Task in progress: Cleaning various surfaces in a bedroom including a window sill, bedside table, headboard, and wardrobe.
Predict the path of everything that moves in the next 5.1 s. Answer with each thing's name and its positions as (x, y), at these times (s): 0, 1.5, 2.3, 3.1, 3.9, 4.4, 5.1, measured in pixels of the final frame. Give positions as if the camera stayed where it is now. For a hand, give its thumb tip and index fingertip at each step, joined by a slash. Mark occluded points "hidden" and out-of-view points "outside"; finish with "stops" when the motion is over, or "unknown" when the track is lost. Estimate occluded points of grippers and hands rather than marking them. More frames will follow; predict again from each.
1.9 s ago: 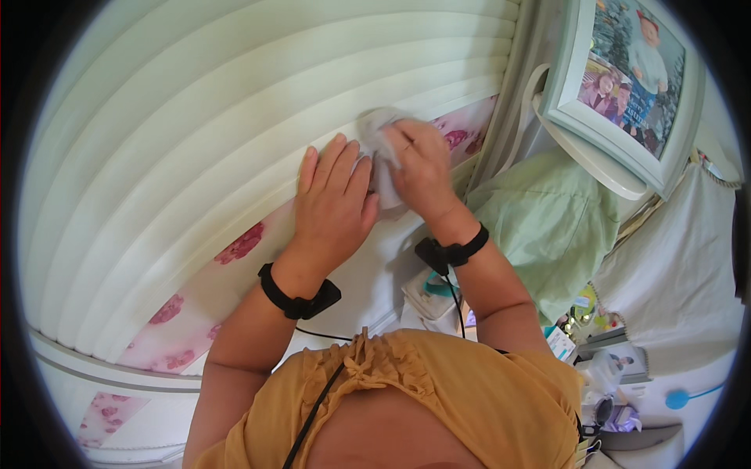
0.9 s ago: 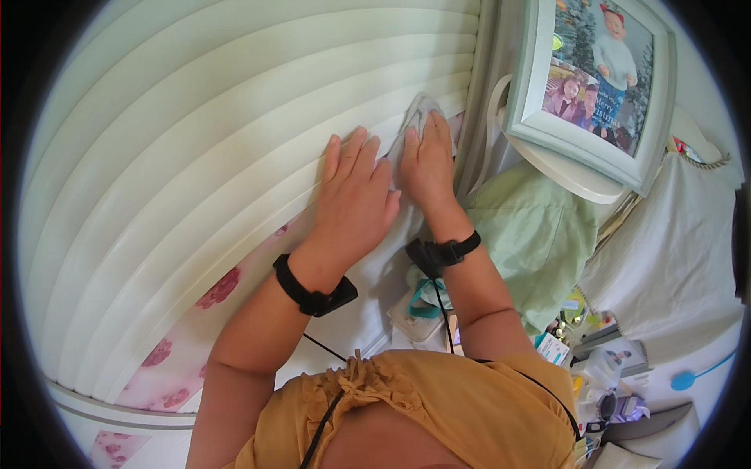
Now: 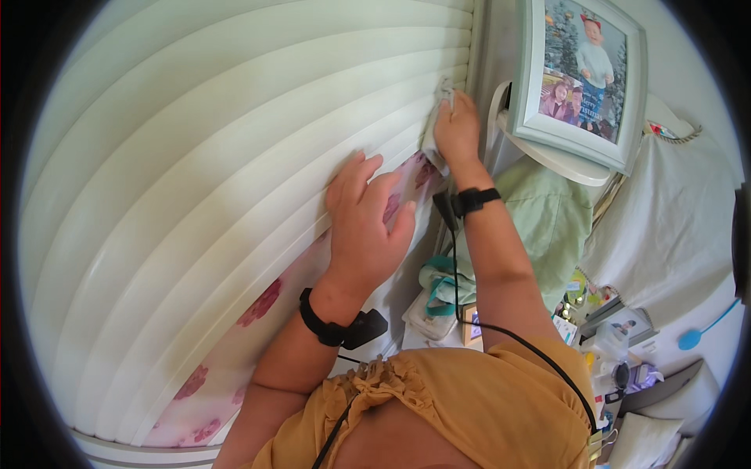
light grey cleaning cloth: (439, 123) (451, 88) (434, 92) (378, 104) (403, 83) (438, 63) (371, 26)
left hand: (401, 207)/(393, 178) (400, 210)/(397, 193) (399, 209)/(398, 196) (390, 208)/(385, 199) (384, 214)/(382, 205) (385, 218)/(385, 210) (383, 219)/(382, 212)
right hand: (434, 104)/(442, 93) (466, 72)/(466, 69) (436, 76)/(446, 70) (375, 100)/(380, 78) (413, 65)/(421, 55) (433, 40)/(439, 34) (356, 17)/outside

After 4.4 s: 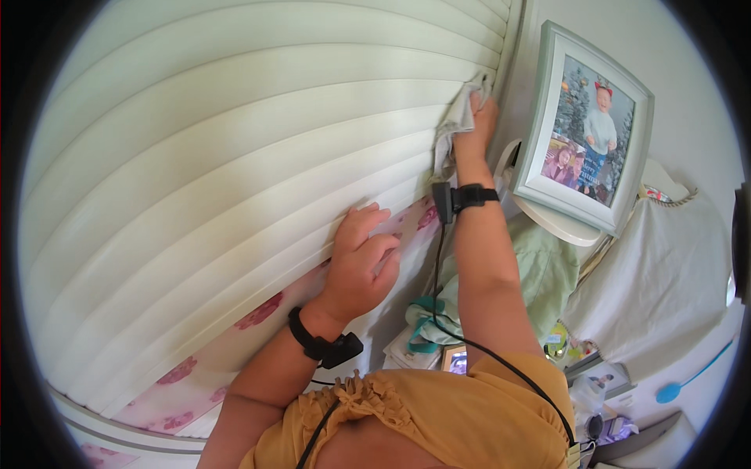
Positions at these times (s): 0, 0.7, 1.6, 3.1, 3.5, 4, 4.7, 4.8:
light grey cleaning cloth: (460, 115) (409, 73) (425, 122) outside outside hidden hidden hidden
left hand: (390, 253)/(391, 245) (388, 254)/(389, 247) (369, 257)/(372, 245) outside outside outside unknown
right hand: (460, 93)/(466, 87) (397, 62)/(423, 35) (427, 113)/(451, 96) outside outside outside outside outside

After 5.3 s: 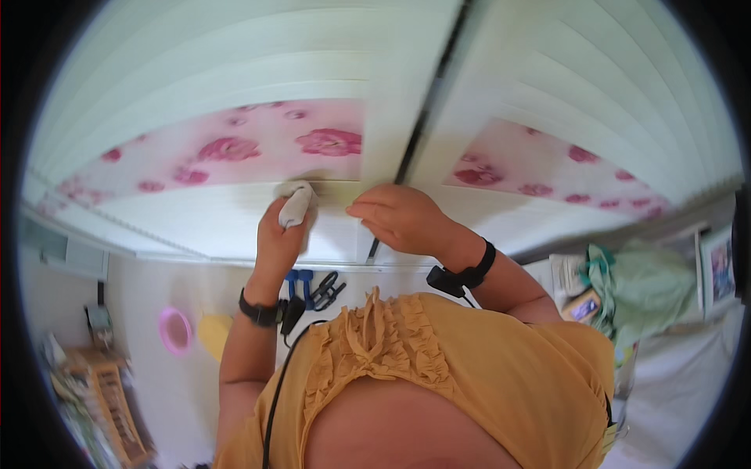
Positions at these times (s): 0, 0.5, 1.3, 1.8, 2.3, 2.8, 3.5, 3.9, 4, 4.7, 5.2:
light grey cleaning cloth: (297, 205) (445, 209) (497, 161) (553, 168) (531, 184) (556, 191) (576, 202) (593, 215) (604, 208) (635, 182) (644, 159)
left hand: (309, 216)/(305, 200) (422, 236)/(431, 199) (438, 222)/(447, 211) (456, 222)/(467, 217) (480, 224)/(489, 218) (510, 238)/(517, 231) (522, 234)/(532, 224) (544, 235)/(552, 228) (546, 231)/(555, 223) (546, 207)/(559, 202) (553, 196)/(569, 192)
right hand: (367, 225)/(354, 211) (445, 215)/(452, 178) (497, 174)/(502, 151) (543, 177)/(562, 160) (525, 198)/(537, 179) (544, 202)/(567, 185) (566, 211)/(585, 196) (591, 213)/(610, 210) (600, 213)/(623, 204) (628, 176)/(646, 169) (640, 167)/(659, 151)

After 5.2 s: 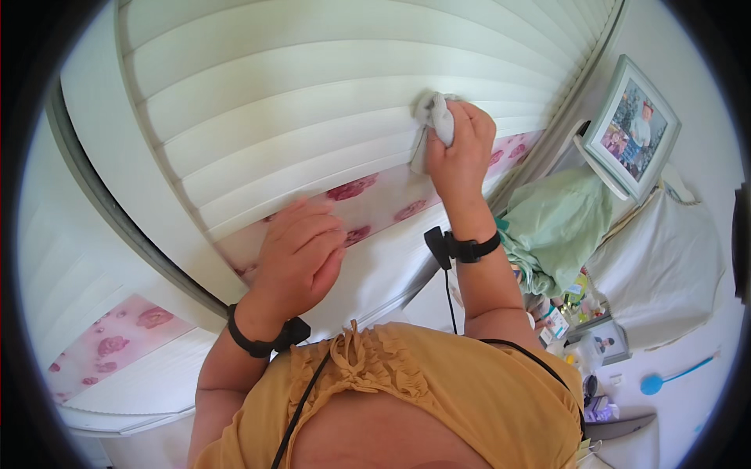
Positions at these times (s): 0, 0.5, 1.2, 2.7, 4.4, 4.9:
light grey cleaning cloth: (434, 125) (438, 121) (219, 107) (408, 141) (467, 329) (480, 264)
left hand: (334, 252)/(343, 240) (331, 246)/(333, 230) (353, 244)/(332, 238) (329, 254)/(333, 245) (465, 332)/(471, 303) (465, 296)/(480, 265)
right hand: (438, 136)/(444, 104) (440, 120)/(456, 97) (222, 111)/(175, 89) (422, 138)/(424, 108) (490, 321)/(488, 295) (460, 289)/(499, 253)

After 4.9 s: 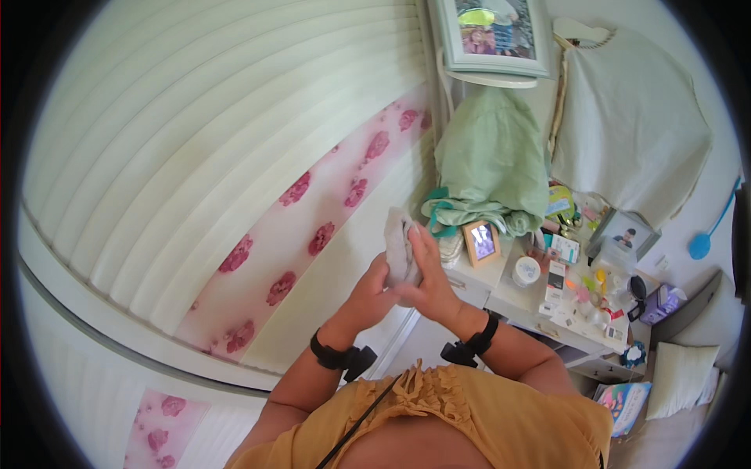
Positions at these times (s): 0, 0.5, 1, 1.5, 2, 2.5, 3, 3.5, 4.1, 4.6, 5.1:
light grey cleaning cloth: (400, 250) (324, 102) (327, 86) (362, 72) (403, 64) (376, 44) (389, 126) (499, 209) (562, 111) (569, 81) (571, 79)
left hand: (403, 287)/(405, 250) (352, 176)/(350, 152) (350, 128)/(343, 102) (345, 127)/(336, 101) (349, 128)/(342, 109) (347, 132)/(341, 112) (364, 127)/(359, 111) (437, 122)/(429, 106) (430, 18)/(438, 27) outside/(447, 1) outside
right hand: (394, 283)/(410, 230) (337, 116)/(328, 91) (347, 93)/(340, 79) (367, 78)/(365, 68) (396, 57)/(405, 51) (381, 50)/(390, 36) (392, 129)/(386, 114) (504, 208)/(495, 194) (570, 85)/(559, 80) (568, 55)/(556, 54) (569, 52)/(557, 48)

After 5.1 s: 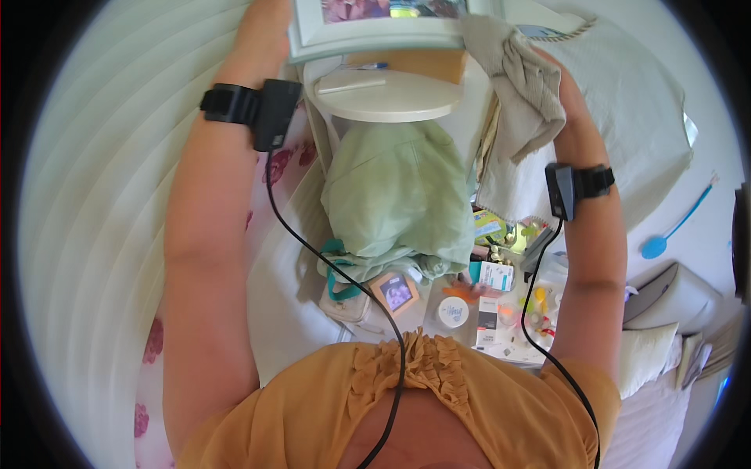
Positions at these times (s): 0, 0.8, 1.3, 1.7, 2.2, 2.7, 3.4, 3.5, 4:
light grey cleaning cloth: (520, 88) (504, 113) (498, 122) (495, 122) (508, 146) (389, 265) (197, 183) (172, 208) (119, 447)
left hand: outside (284, 6)/(304, 15) (298, 13)/(319, 22) (301, 15)/(321, 23) (270, 67)/(283, 62) (378, 259)/(373, 225) (279, 381)/(276, 363) (261, 413)/(255, 396) outside/(217, 465)
right hand: (523, 48)/(502, 40) (506, 71)/(480, 65) (496, 89)/(473, 75) (496, 89)/(473, 76) (510, 113)/(496, 100) (391, 249)/(373, 237) (204, 199)/(213, 156) (168, 227)/(175, 173) (132, 440)/(118, 452)

